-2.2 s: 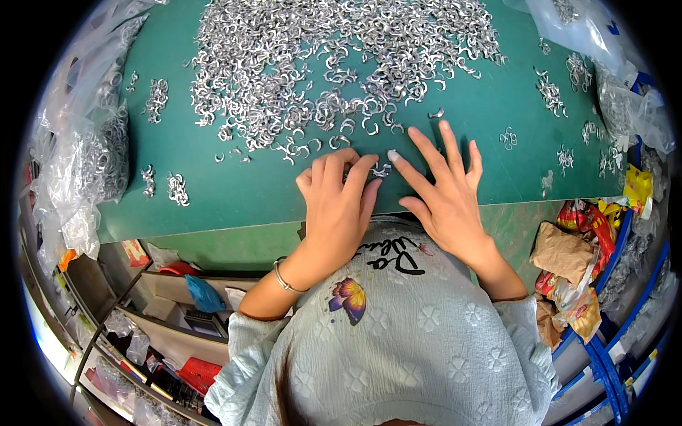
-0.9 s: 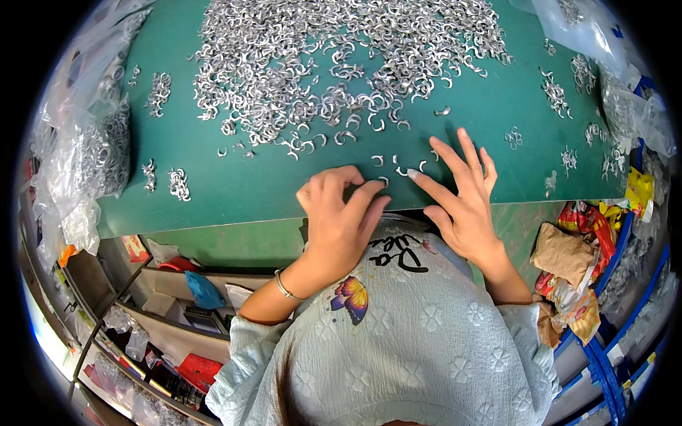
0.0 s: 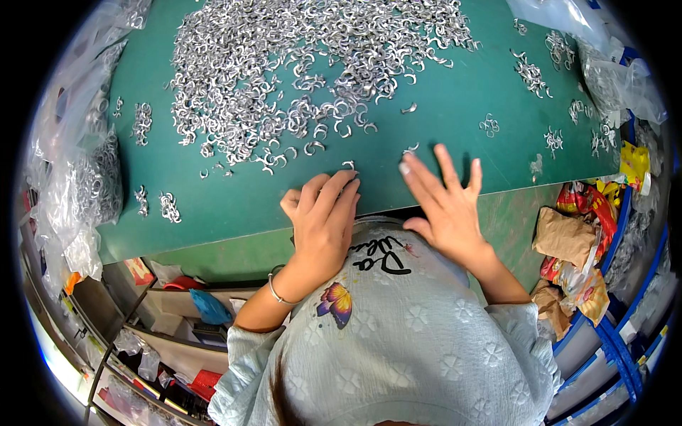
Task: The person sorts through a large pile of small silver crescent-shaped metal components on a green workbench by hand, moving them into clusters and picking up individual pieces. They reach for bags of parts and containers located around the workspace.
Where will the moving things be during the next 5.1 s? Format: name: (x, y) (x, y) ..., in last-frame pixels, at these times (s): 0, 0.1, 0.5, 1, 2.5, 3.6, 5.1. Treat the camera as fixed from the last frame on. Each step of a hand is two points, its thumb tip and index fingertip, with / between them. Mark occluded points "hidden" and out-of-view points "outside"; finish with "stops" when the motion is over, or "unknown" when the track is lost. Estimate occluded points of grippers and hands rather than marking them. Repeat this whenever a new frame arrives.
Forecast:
silver crescent metal piece: (407, 152) (434, 140) (448, 150) hidden hidden hidden hidden
left hand: (349, 200)/(357, 181) (347, 203)/(353, 185) (345, 198)/(354, 184) (335, 195)/(344, 188) (329, 190)/(327, 178) (333, 193)/(327, 179) (338, 202)/(324, 178)
right hand: (401, 225)/(401, 170) (415, 212)/(430, 156) (418, 212)/(429, 157) (468, 188)/(503, 147) (496, 56)/(523, 45) (552, 124)/(563, 122) (370, 178)/(355, 157)

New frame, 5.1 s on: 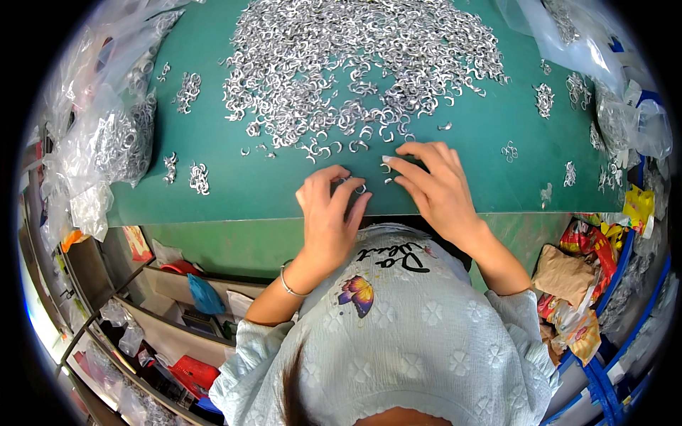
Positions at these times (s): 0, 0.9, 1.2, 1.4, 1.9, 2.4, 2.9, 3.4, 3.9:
silver crescent metal piece: (386, 167) (390, 182) hidden hidden hidden hidden hidden hidden hidden
left hand: (366, 202)/(358, 177) (368, 211)/(363, 183) (359, 201)/(362, 187) (349, 200)/(352, 188) (308, 193)/(309, 184) (213, 178)/(202, 170) (244, 184)/(241, 174) (330, 192)/(333, 158) (334, 192)/(343, 172)
right hand: (400, 183)/(391, 161) (390, 208)/(383, 190) (407, 196)/(404, 186) (504, 128)/(504, 125) (550, 81)/(551, 77) (418, 159)/(413, 136) (369, 172)/(357, 130) (384, 206)/(366, 152) (386, 219)/(384, 168)

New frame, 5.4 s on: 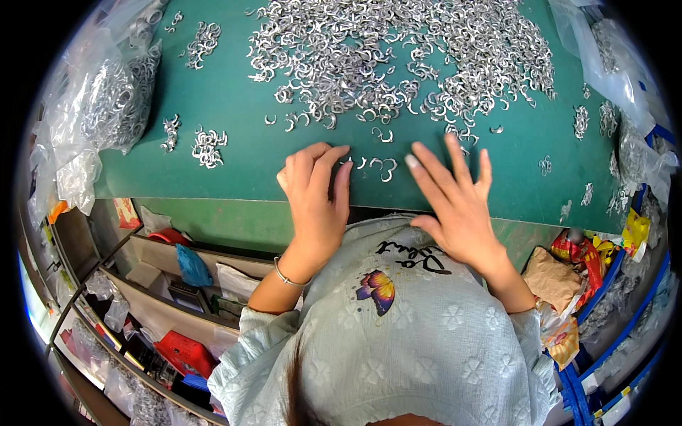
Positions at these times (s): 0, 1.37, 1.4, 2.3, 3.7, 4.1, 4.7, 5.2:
silver crescent metal piece: (391, 163) (372, 176) (378, 174) (367, 179) hidden hidden hidden hidden
left hand: (346, 167)/(345, 150) (367, 211)/(379, 189) (366, 211)/(378, 189) (364, 199)/(370, 182) (362, 170)/(376, 156) (418, 190)/(432, 172) (411, 188)/(428, 173) (399, 193)/(412, 177)
right hand: (409, 224)/(410, 161) (416, 172)/(374, 165) (420, 171)/(378, 163) (437, 177)/(402, 154) (485, 212)/(508, 166) (424, 226)/(432, 182) (449, 212)/(461, 170) (453, 192)/(461, 162)

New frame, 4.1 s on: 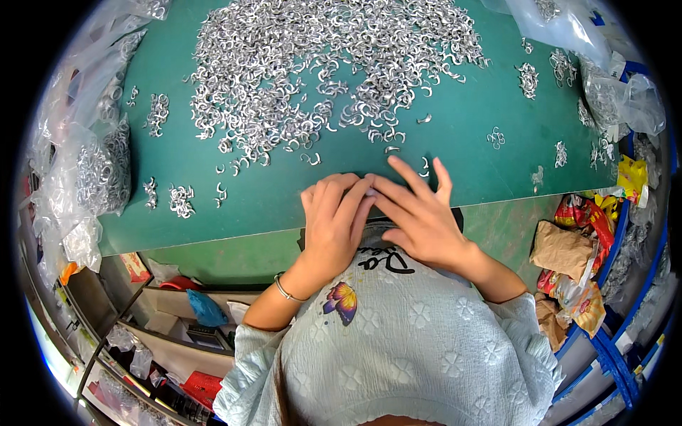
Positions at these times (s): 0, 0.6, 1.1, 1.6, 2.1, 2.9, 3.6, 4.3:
left hand: (365, 199)/(371, 179) (360, 198)/(369, 181) (349, 206)/(355, 189) (233, 198)/(229, 187) (238, 202)/(228, 190) (281, 194)/(293, 177) (316, 161)/(319, 128) (54, 134)/(54, 126)
right hand: (383, 232)/(378, 188) (404, 213)/(403, 168) (401, 192)/(398, 161) (403, 159)/(405, 152) (389, 182)/(385, 170) (532, 78)/(536, 75) (419, 135)/(408, 86) (406, 114)/(397, 107)

